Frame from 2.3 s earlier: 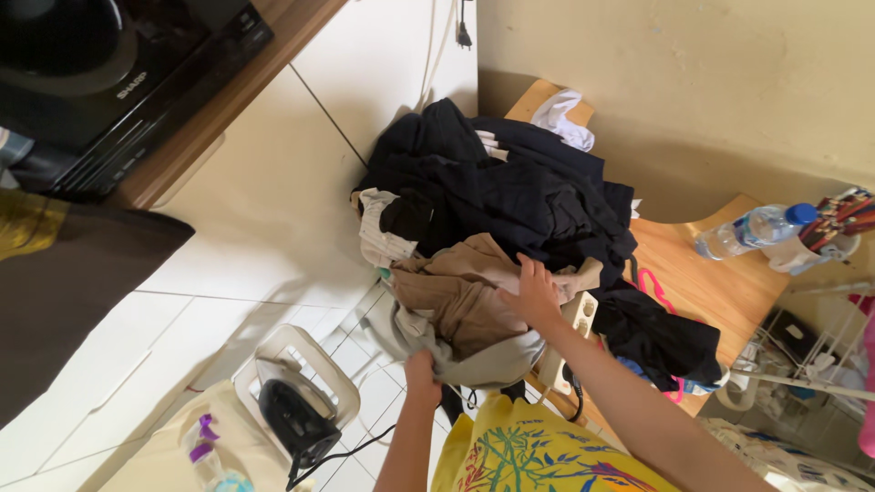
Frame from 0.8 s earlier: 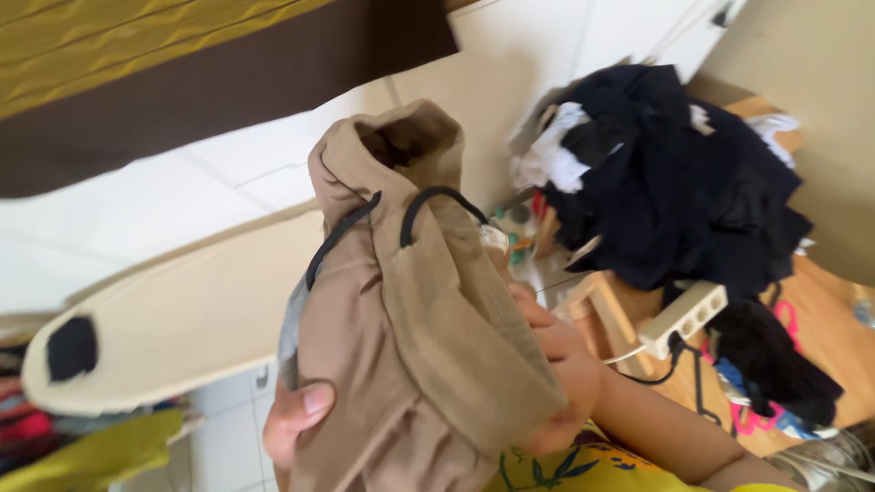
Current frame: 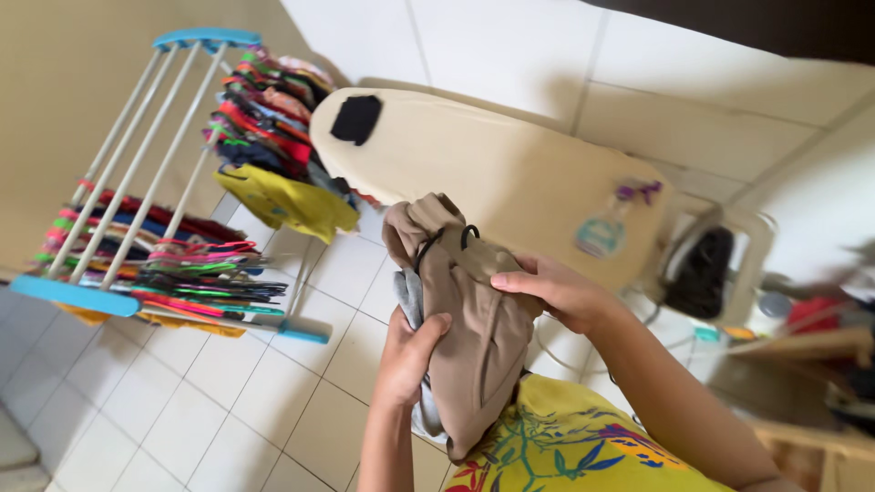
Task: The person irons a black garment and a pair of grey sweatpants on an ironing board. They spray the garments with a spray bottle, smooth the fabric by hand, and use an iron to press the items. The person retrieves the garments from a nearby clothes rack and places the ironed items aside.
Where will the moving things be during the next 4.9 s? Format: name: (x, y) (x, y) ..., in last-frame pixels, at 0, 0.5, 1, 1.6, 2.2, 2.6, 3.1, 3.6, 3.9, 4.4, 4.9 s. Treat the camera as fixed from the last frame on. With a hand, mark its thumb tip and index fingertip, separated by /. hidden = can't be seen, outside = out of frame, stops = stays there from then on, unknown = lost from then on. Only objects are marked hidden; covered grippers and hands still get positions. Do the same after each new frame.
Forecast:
brown drawstring pants: (469, 321) (428, 225) (268, 133) (219, 219) (322, 158) stops
grey sweatpants: (412, 307) (362, 290) (322, 287) (294, 245) (284, 191) (278, 166) (368, 115) outside (483, 89) (498, 202) (495, 185)
left hand: (442, 319)/(446, 297) (336, 269)/(343, 265) (314, 253)/(312, 265) (297, 236)/(306, 243) (265, 172)/(283, 177) (226, 144)/(224, 142) (280, 43)/(282, 55) outside (402, 85)/(396, 76) (427, 205)/(410, 195) (463, 159)/(460, 150)
right hand: (497, 279)/(480, 268) (425, 200)/(406, 188) (181, 27)/outside (105, 173)/(132, 164) (316, 157)/(318, 159) (412, 227)/(417, 214) (572, 181)/(593, 155) (716, 56)/(710, 17) (654, 187)/(655, 164) (588, 287)/(594, 270) (543, 195)/(548, 188)

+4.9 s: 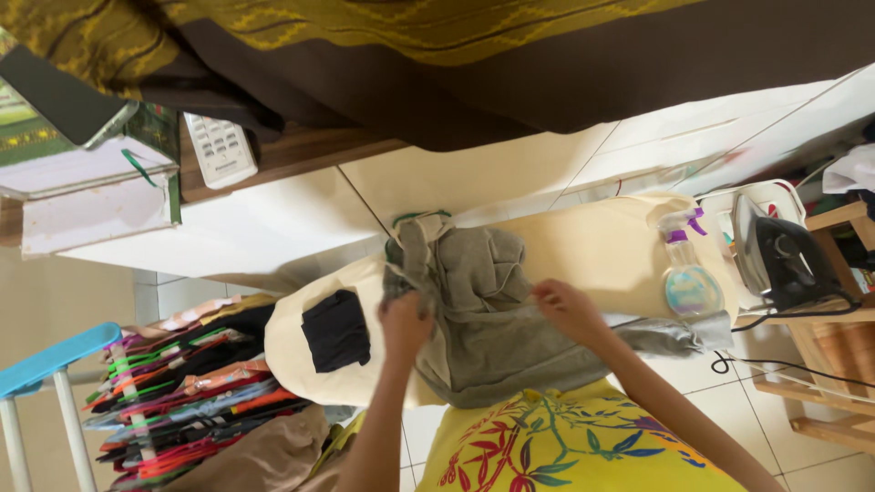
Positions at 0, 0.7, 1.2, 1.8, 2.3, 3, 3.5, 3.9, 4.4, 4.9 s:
grey sweatpants: (485, 321) (500, 328) (539, 319) (538, 307) (528, 321) (529, 319) (520, 330) (509, 334) (521, 323) (509, 329)
left hand: (430, 311)/(420, 303) (477, 310)/(458, 263) (521, 344)/(500, 290) (526, 318)/(508, 300) (507, 287)/(495, 273) (491, 295)/(479, 277) (501, 310)/(482, 285) (453, 315)/(435, 288) (517, 354)/(506, 330) (482, 308)/(468, 282)
right hand: (542, 302)/(538, 289) (499, 300)/(491, 275) (545, 283)/(550, 264) (547, 273)/(549, 241) (537, 290)/(519, 270) (552, 271)/(549, 241) (524, 295)/(531, 252) (510, 305)/(514, 267) (537, 277)/(544, 251) (508, 314)/(505, 268)

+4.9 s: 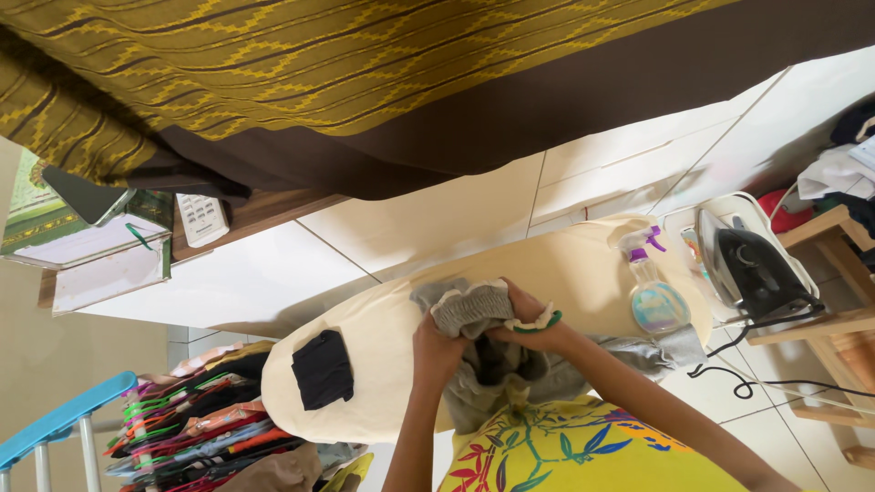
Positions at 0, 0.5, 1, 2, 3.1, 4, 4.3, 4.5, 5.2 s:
left hand: (466, 329)/(453, 305) (464, 321)/(442, 309) (469, 345)/(468, 335) (482, 350)/(470, 334) (466, 332)/(452, 314) (465, 343)/(452, 329) (483, 359)/(468, 339) (473, 356)/(454, 339) (492, 385)/(482, 348)
right hand: (491, 335)/(487, 291) (495, 311)/(504, 274) (499, 329)/(499, 287) (507, 332)/(508, 296) (492, 364)/(506, 316) (495, 393)/(488, 330) (500, 350)/(506, 295) (489, 376)/(486, 321) (504, 332)/(510, 293)

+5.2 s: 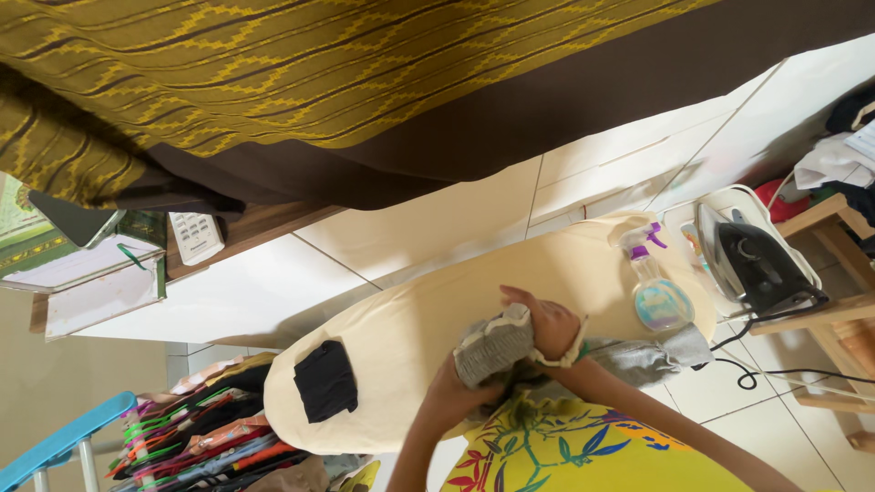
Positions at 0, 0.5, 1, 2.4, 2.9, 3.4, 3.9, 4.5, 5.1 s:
grey sweatpants: (499, 353) (480, 352) (493, 357) (489, 352) (483, 352) (501, 325) (492, 312) (495, 305) (509, 314)
left hand: (493, 383)/(482, 347) (461, 331)/(453, 323) (478, 359)/(463, 341) (483, 351)/(463, 330) (458, 331)/(452, 315) (484, 317)/(469, 294) (468, 285)/(453, 270) (462, 281)/(455, 268) (498, 322)/(485, 285)
right hand: (502, 329)/(505, 290) (485, 376)/(484, 330) (504, 374)/(500, 330) (497, 356)/(507, 333) (492, 367)/(499, 339) (512, 292)/(515, 274) (492, 312)/(482, 280) (503, 305)/(488, 272) (506, 269)/(497, 230)

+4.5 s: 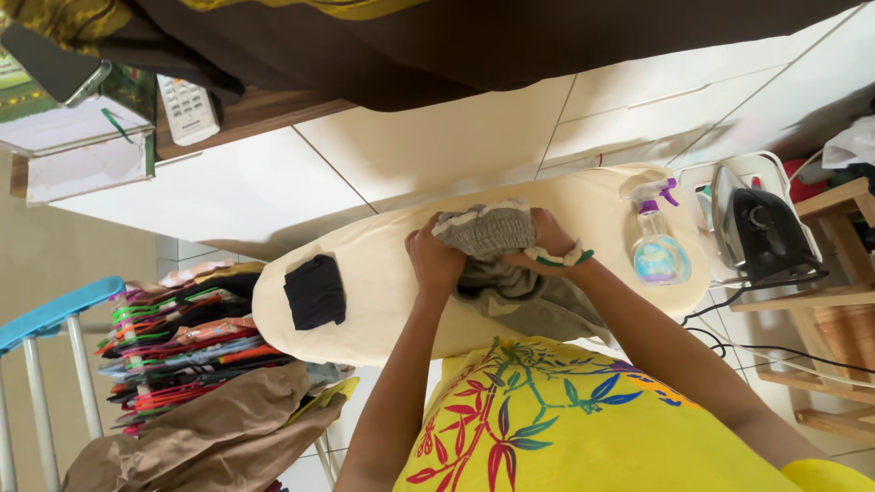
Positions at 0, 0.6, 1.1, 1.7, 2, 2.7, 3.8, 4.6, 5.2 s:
grey sweatpants: (495, 260) (508, 271) (478, 279) (482, 265) (482, 270) (454, 267) (453, 287) (471, 274) (483, 255)
left hand: (464, 232)/(459, 218) (497, 276)/(489, 238) (462, 257)/(458, 239) (453, 259)/(402, 236) (400, 280)/(383, 264) (419, 222)/(406, 189) (499, 246)/(503, 238) (495, 260)/(523, 232) (451, 245)/(428, 229)
right hand: (503, 260)/(494, 225) (510, 227)/(506, 186) (491, 257)/(496, 249) (504, 235)/(511, 236) (623, 157)/(622, 161) (568, 185)/(566, 178) (525, 264)/(513, 248) (576, 217)/(574, 215) (606, 164)/(653, 114)

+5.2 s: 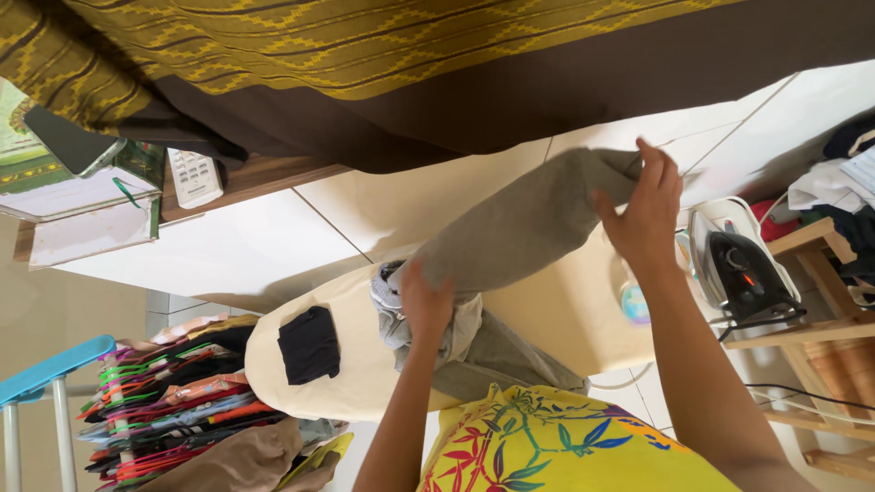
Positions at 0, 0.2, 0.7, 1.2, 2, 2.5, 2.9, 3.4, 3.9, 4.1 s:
grey sweatpants: (479, 287) (467, 300) (464, 308) (429, 291) (513, 265) (528, 317) (492, 318) (523, 325) (499, 319) (512, 318)
left hand: (447, 278)/(423, 263) (431, 301)/(425, 313) (428, 297)/(423, 295) (468, 211)/(445, 212) (462, 251)/(446, 222) (505, 301)/(507, 276) (441, 283)/(435, 240) (514, 324)/(499, 293) (468, 290)/(457, 267) (496, 302)/(477, 276)
right hand: (590, 197)/(630, 150) (555, 248)/(566, 211) (512, 304)/(504, 281) (456, 256)/(447, 164) (534, 210)/(532, 178) (555, 303)/(536, 215) (499, 314)/(499, 284) (532, 281)/(524, 259) (511, 308)/(511, 266) (519, 292)/(518, 259)

